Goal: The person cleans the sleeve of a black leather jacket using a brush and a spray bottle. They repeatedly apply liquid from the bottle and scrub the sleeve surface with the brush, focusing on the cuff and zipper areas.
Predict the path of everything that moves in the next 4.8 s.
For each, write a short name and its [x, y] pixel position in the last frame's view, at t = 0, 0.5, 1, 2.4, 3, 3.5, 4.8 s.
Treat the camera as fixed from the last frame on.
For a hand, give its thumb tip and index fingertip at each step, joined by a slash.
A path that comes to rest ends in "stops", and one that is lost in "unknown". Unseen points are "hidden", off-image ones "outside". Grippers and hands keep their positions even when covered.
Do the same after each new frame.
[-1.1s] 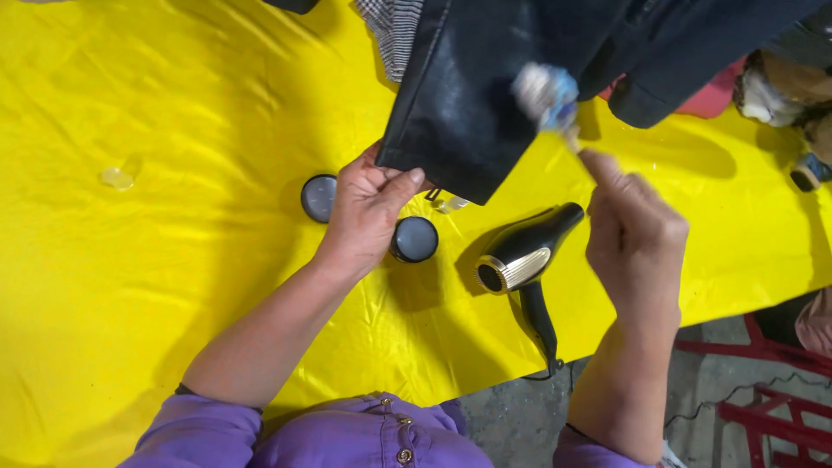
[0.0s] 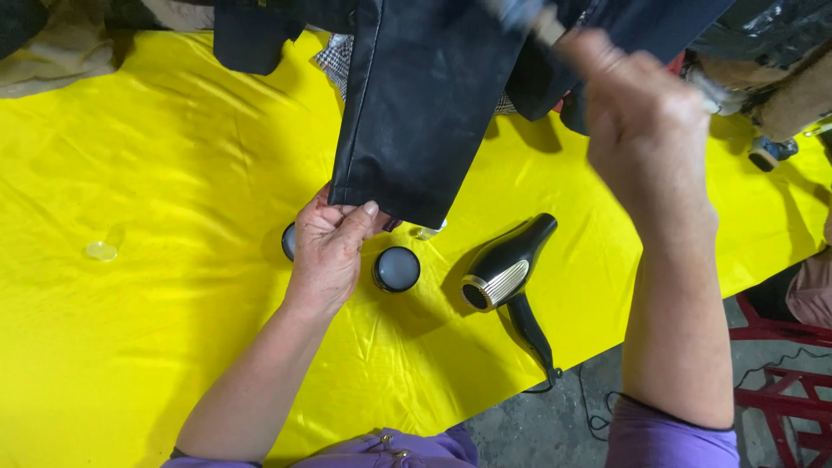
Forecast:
brush with blue and white wrapped head: [524, 12] hidden hidden [468, 139] [524, 31] [426, 203] hidden
black leather jacket: [419, 97] [440, 92] [427, 106] [419, 66] [418, 70] [412, 73] [424, 88]
left hand: [377, 200]/[375, 181] [384, 202]/[384, 191] [382, 201]/[378, 184] [372, 201]/[371, 190] [371, 200]/[366, 195] [360, 196]/[353, 174] [381, 195]/[375, 179]

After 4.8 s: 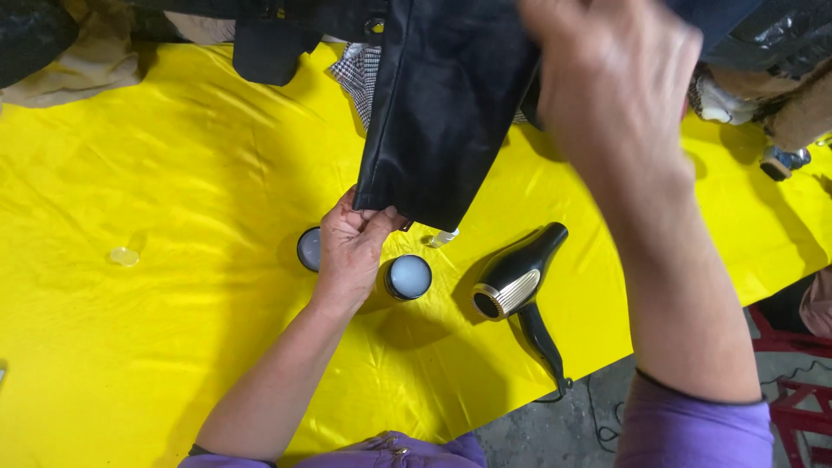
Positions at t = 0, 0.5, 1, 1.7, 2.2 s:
brush with blue and white wrapped head: hidden [417, 37] [420, 162] [438, 226] [474, 216]
black leather jacket: [442, 101] [441, 111] [445, 106] [429, 138] [420, 145]
left hand: [398, 204]/[392, 188] [398, 208]/[396, 196] [394, 207]/[392, 194] [375, 222]/[378, 212] [380, 216]/[388, 196]

